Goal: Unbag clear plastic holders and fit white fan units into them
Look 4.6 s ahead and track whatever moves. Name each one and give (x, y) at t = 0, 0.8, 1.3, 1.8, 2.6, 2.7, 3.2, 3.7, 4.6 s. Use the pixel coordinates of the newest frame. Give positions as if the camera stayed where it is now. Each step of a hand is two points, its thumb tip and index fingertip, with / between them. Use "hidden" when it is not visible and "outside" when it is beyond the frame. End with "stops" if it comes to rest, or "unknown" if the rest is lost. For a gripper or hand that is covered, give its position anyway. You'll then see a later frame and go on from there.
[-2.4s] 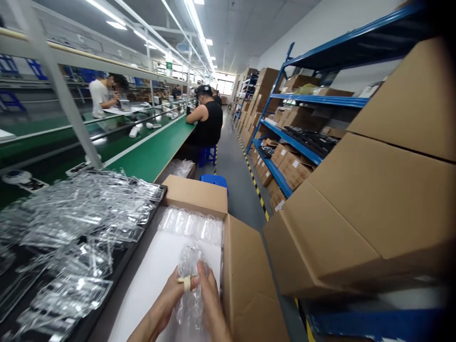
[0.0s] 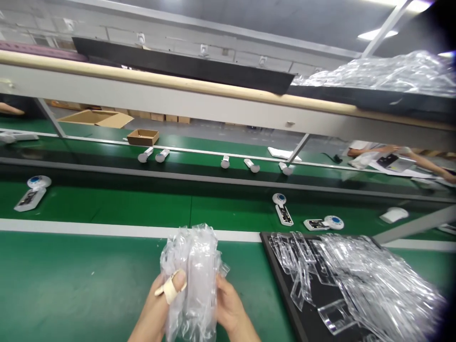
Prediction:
bundle of bagged clear plastic holders: (192, 280) (171, 274) (170, 286) (173, 288) (173, 288) (168, 288) (164, 293) (151, 294) (139, 295)
clear plastic bags: hidden hidden hidden (142, 291) (112, 299) (108, 291) (94, 288) (100, 294) (59, 298)
single bagged clear holder: hidden hidden (209, 266) (215, 293) (217, 289) (221, 281) stops
left hand: (182, 270)/(182, 261) (168, 266)/(179, 253) (136, 268)/(170, 264) (152, 270)/(156, 258) (124, 272)/(122, 275) (115, 271)/(113, 274) (113, 248)/(119, 249) (136, 258)/(149, 264) (106, 243)/(104, 250)
right hand: (211, 277)/(200, 275) (177, 276)/(179, 250) (197, 303)/(172, 284) (223, 283)/(224, 269) (218, 271)/(214, 257) (195, 265)/(191, 253) (164, 256)/(169, 254) (160, 262)/(153, 267) (126, 240)/(124, 241)

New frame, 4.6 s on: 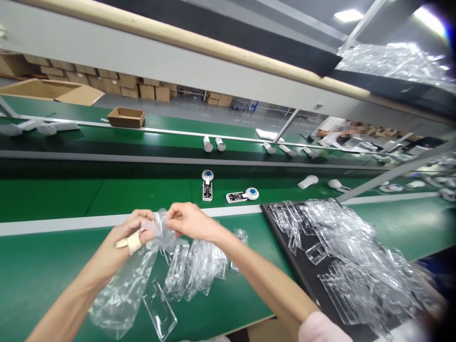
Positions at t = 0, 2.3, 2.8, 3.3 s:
bundle of bagged clear plastic holders: (196, 267) (214, 268) (232, 251) (210, 266)
clear plastic bags: (127, 285) hidden (179, 270) (139, 298)
right hand: (166, 225)/(166, 226) (210, 240)/(217, 246) (171, 271)/(175, 277) (233, 259)/(231, 247)

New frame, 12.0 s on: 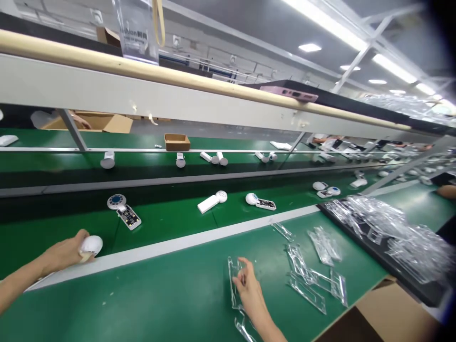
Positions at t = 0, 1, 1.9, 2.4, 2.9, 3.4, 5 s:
white fan unit: (90, 247) (227, 234) (213, 247) (137, 207) (125, 215) (125, 215) hidden
white fan unit: (212, 201) (212, 201) (212, 201) (212, 201) (197, 201) (230, 221) (175, 209)
clear plastic holder: (236, 281) (257, 242) (241, 244) (184, 232) (134, 221) (134, 221) hidden
clear plastic holder: (244, 329) (244, 329) (244, 329) (244, 294) (243, 262) (220, 237) (178, 215)
left hand: (96, 250)/(91, 237) (218, 219)/(210, 218) (214, 241)/(205, 239) (160, 205)/(141, 194) (187, 198)/(180, 190) (213, 213)/(210, 211) unknown
right hand: (237, 276)/(238, 260) (225, 254)/(222, 229) (227, 229)/(215, 245) unknown

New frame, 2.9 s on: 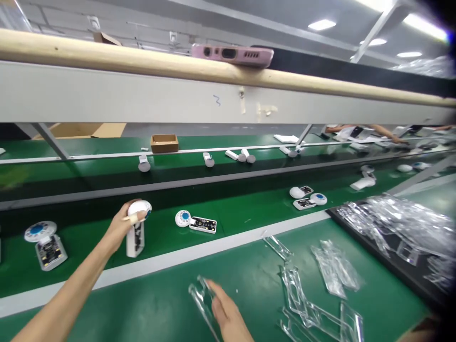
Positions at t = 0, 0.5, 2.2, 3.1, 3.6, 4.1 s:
white fan unit: (137, 225) (154, 266) (103, 238) hidden hidden hidden
white fan unit: (195, 222) (195, 222) hidden (289, 331) (367, 294) (229, 233)
clear plastic holder: (204, 304) (164, 275) (108, 245) hidden hidden hidden
clear plastic holder: hidden hidden (249, 250) outside (409, 293) (248, 240)
left hand: (144, 214)/(142, 204) (148, 245)/(158, 236) unknown
right hand: (207, 290)/(201, 275) (166, 286)/(172, 252) (234, 266)/(232, 252) (257, 328)/(251, 281) (307, 253)/(301, 274) (295, 255)/(283, 250)

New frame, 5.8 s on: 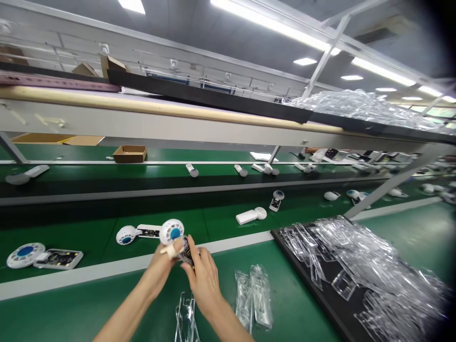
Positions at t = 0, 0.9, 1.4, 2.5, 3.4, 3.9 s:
white fan unit: (176, 239) (192, 209) (187, 197) stops
white fan unit: (138, 233) (114, 235) hidden (136, 238) (154, 248) (142, 284)
clear plastic holder: (186, 252) (203, 222) hidden hidden hidden hidden
clear plastic holder: (190, 318) (190, 318) (172, 316) (178, 270) (165, 257) (161, 273)
left hand: (181, 235)/(181, 231) (108, 228)/(90, 233) unknown
right hand: (183, 262)/(186, 238) (206, 229)/(210, 229) (178, 329)/(176, 299) (178, 283)/(182, 255) (174, 273)/(171, 245) (178, 240)/(171, 263)

